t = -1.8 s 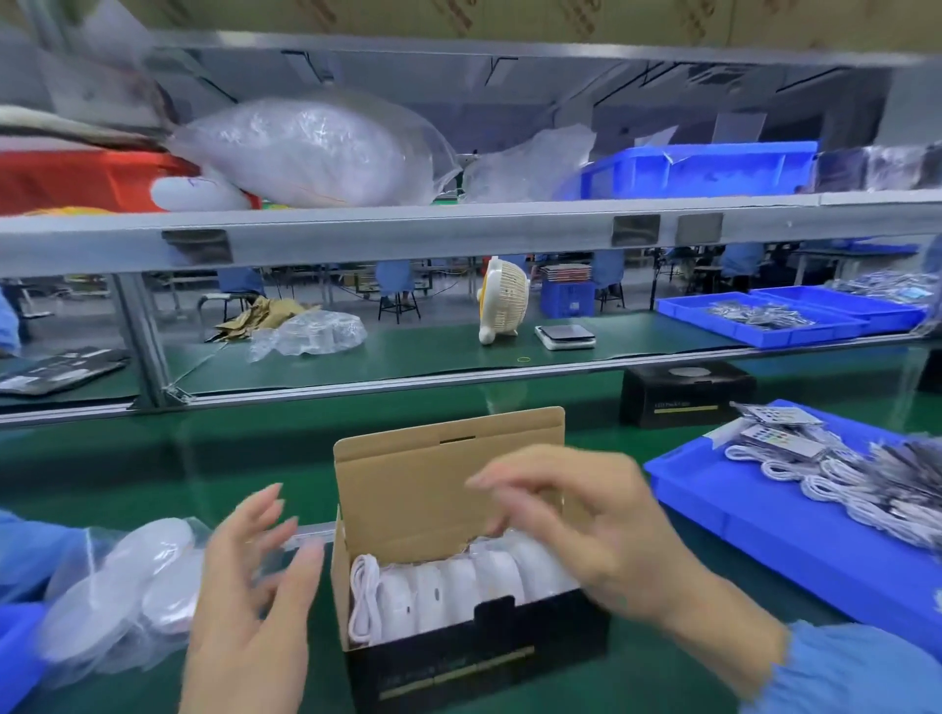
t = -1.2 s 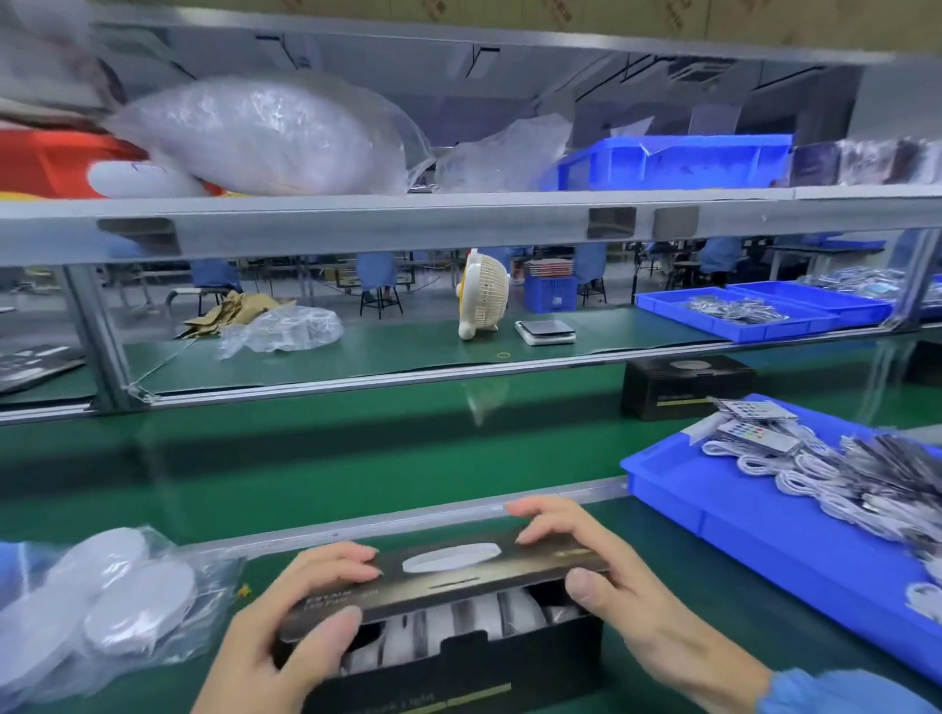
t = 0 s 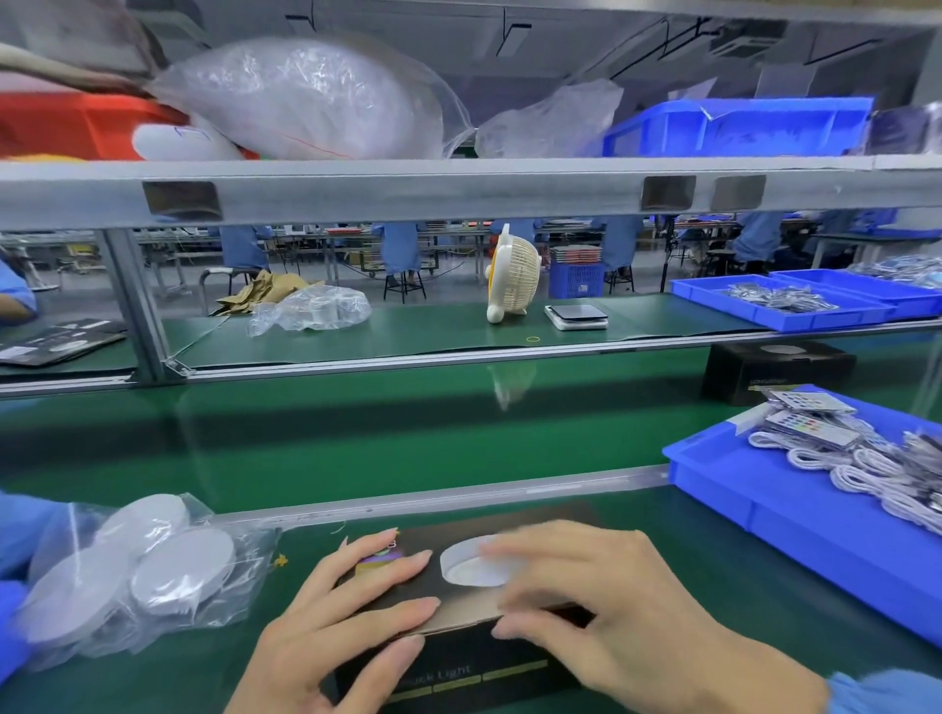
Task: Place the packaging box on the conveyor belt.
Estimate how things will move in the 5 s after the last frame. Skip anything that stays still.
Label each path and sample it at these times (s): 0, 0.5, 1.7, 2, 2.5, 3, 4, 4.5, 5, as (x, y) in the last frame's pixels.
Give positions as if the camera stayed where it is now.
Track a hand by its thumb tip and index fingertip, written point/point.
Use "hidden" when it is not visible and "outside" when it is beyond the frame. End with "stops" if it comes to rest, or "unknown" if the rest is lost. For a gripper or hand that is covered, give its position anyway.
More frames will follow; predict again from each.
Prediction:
black LED puck light box: (464, 607) (640, 398) (640, 398) (640, 398) (640, 398) (640, 398) (640, 398) (640, 398) hidden
left hand: (418, 626)/(439, 611) (415, 640)/(442, 615) (476, 663)/(482, 675) (484, 682)/(480, 681) (451, 686)/(476, 697) (466, 696)/(486, 685) (481, 664)/(484, 656) unknown
right hand: (497, 624)/(493, 619) (541, 589)/(507, 588) (655, 558)/(667, 478) (829, 550)/(754, 471) (733, 562)/(679, 480) outside outside unknown

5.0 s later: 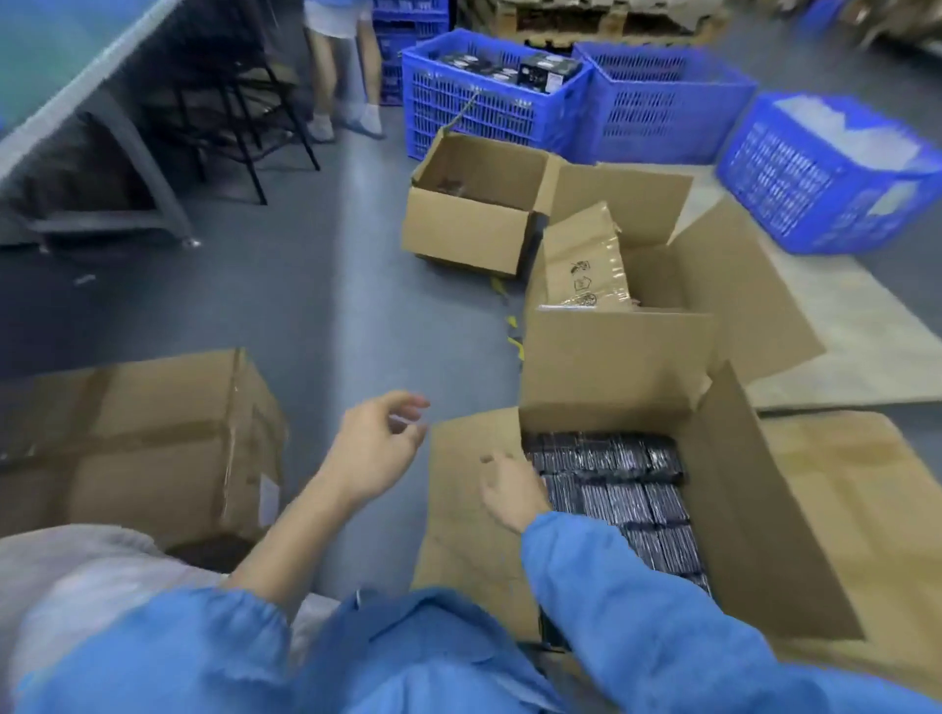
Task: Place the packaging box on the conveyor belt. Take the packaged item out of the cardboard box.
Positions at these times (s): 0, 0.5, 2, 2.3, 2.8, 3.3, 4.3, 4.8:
bundle of wrapped remote controls: hidden (609, 544) (572, 455) (506, 423) (475, 432) (488, 440) (513, 455) (241, 313)
bundle of wrapped remote controls: hidden (574, 548) (574, 548) (574, 548) (570, 551) (618, 411) (562, 439) (301, 290)
left hand: (421, 424)/(430, 409) (471, 465)/(472, 455) (589, 426)/(573, 427) (519, 387)/(538, 403) (479, 404)/(505, 415) (514, 420)/(512, 423) (527, 409)/(527, 419) (240, 265)/(191, 243)
right hand: (487, 482)/(481, 460) (594, 568)/(636, 541) (578, 450)/(584, 416) (602, 450)/(608, 451) (550, 552)/(575, 540) (624, 404)/(596, 395) (558, 420)/(551, 410) unknown

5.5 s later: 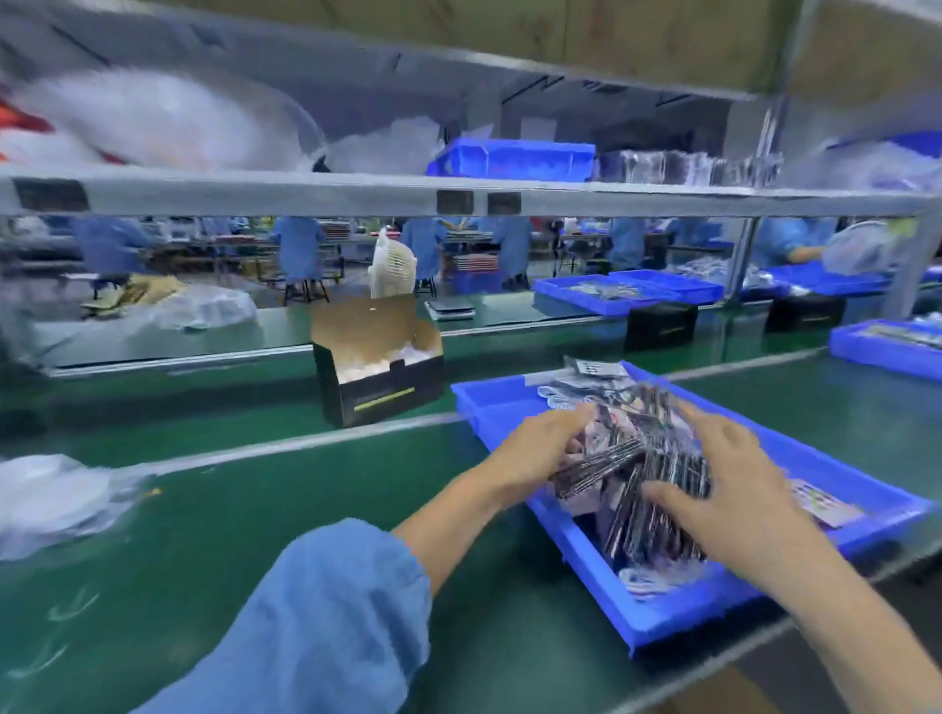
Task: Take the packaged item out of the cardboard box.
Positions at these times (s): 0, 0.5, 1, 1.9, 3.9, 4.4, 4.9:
black LED puck light box: (378, 368) (378, 368) (378, 368) (437, 333) (293, 402) (317, 432) (291, 431)
bundle of wrapped remote controls: (603, 456) (627, 433) (597, 404) hidden hidden hidden hidden
bundle of wrapped remote controls: (655, 493) (654, 489) (646, 430) (640, 504) (640, 504) hidden hidden
single wrapped remote control: hidden hidden hidden (567, 340) (350, 412) stops
coiled white cable: hidden hidden hidden hidden (554, 393) (297, 384) (214, 464)
left hand: (601, 422)/(605, 446) (652, 501)/(622, 404) (576, 370)/(557, 372) (410, 380)/(415, 375) (336, 469)/(312, 498) (329, 567)/(312, 504) (171, 421)/(154, 388)
right hand: (637, 490)/(671, 397) (594, 478)/(629, 490) (621, 342)/(639, 368) (577, 338)/(569, 315) (561, 393)/(545, 370) (283, 392)/(298, 376) (195, 493)/(215, 481)

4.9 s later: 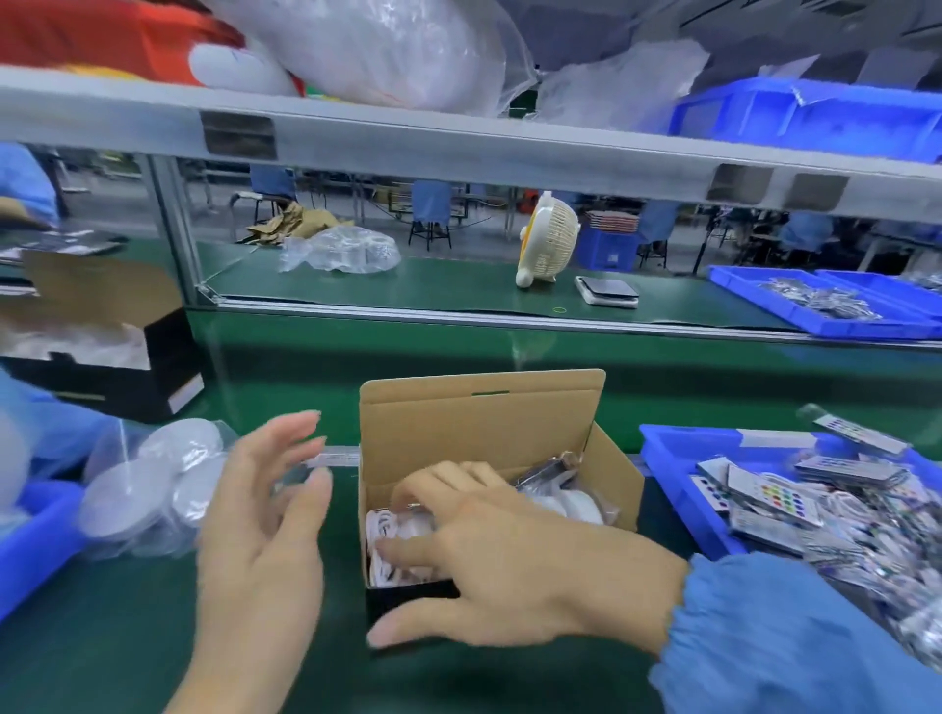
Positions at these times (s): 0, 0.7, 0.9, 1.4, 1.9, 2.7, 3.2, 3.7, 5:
black LED puck light box: (486, 515) (495, 544) (502, 559) (508, 557) (479, 545) (456, 554) (570, 405) (794, 370) (794, 370)
black LED puck light box: (100, 342) (100, 342) (100, 342) (100, 342) (100, 342) (100, 342) (297, 353) (393, 359) (523, 509)
single wrapped remote control: hidden hidden hidden hidden hidden hidden hidden (741, 494) (441, 486)
left hand: (345, 472)/(336, 436) (435, 519)/(425, 446) (438, 565)/(429, 516) (427, 552)/(443, 520) (427, 567)/(443, 538) (426, 567)/(446, 541) unknown
right hand: (372, 607)/(385, 556) (549, 506)/(542, 454) (584, 525)/(572, 526) (594, 547)/(564, 515) (520, 601)/(511, 563) (489, 568)/(504, 566) (532, 421)/(511, 386) (729, 487)/(728, 466) (461, 478)/(435, 469)

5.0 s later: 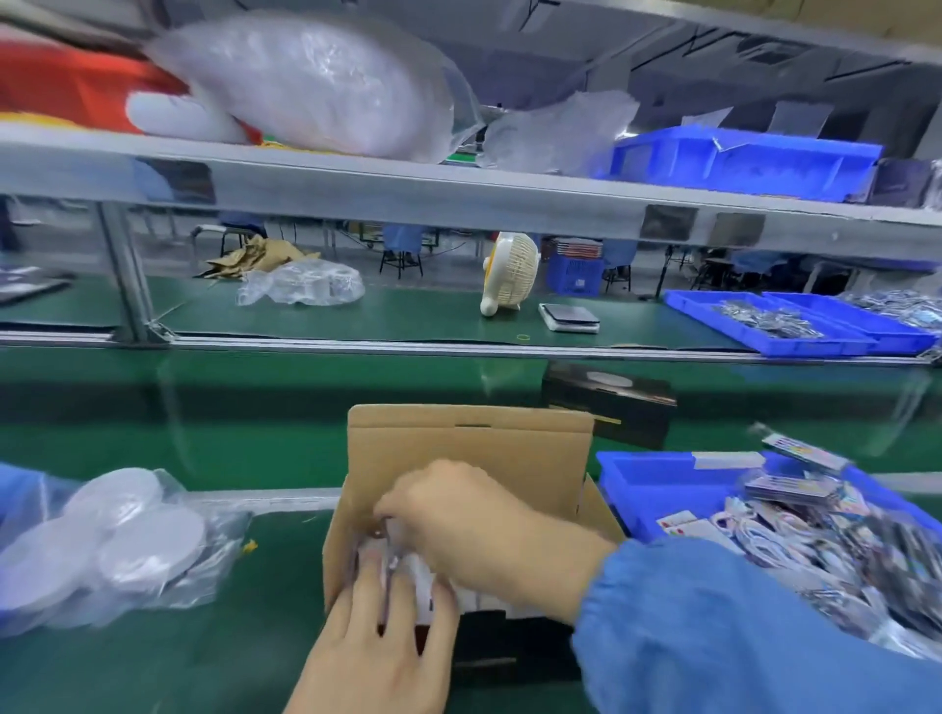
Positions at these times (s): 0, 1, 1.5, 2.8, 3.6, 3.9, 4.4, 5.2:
black LED puck light box: (471, 552) (481, 531) (486, 528) (497, 528) (487, 570) (477, 547) (477, 561) (497, 441)
left hand: (425, 578)/(407, 599) (503, 602)/(448, 534) (526, 571)/(447, 586) (395, 494)/(404, 479) (410, 546)/(420, 525) (402, 589)/(416, 554) (409, 576)/(424, 549) (398, 538)/(396, 519)
right hand: (410, 520)/(384, 512) (560, 532)/(547, 538) (737, 499)/(699, 497) (625, 406)/(611, 377) (557, 537)/(538, 505) unknown

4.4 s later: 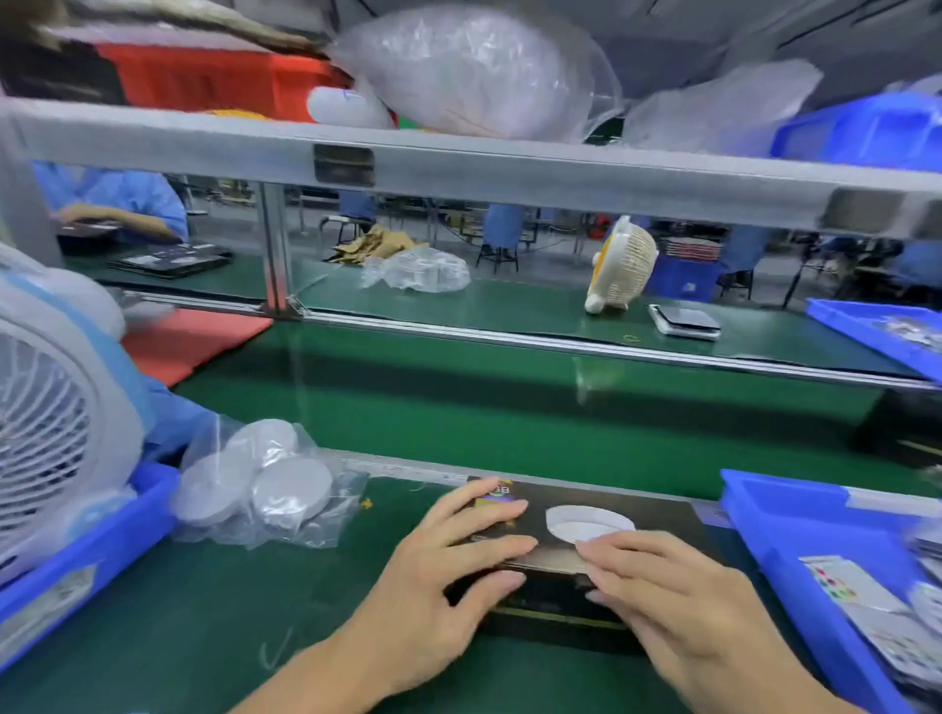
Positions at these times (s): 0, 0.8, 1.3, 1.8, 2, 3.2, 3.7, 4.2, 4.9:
black LED puck light box: (581, 559) (600, 442) (640, 400) (640, 400) (640, 400) hidden hidden hidden hidden
left hand: (520, 559)/(535, 536) (508, 520)/(505, 501) (475, 509)/(487, 491) outside unknown
right hand: (588, 579)/(583, 582) (589, 415)/(572, 375) unknown

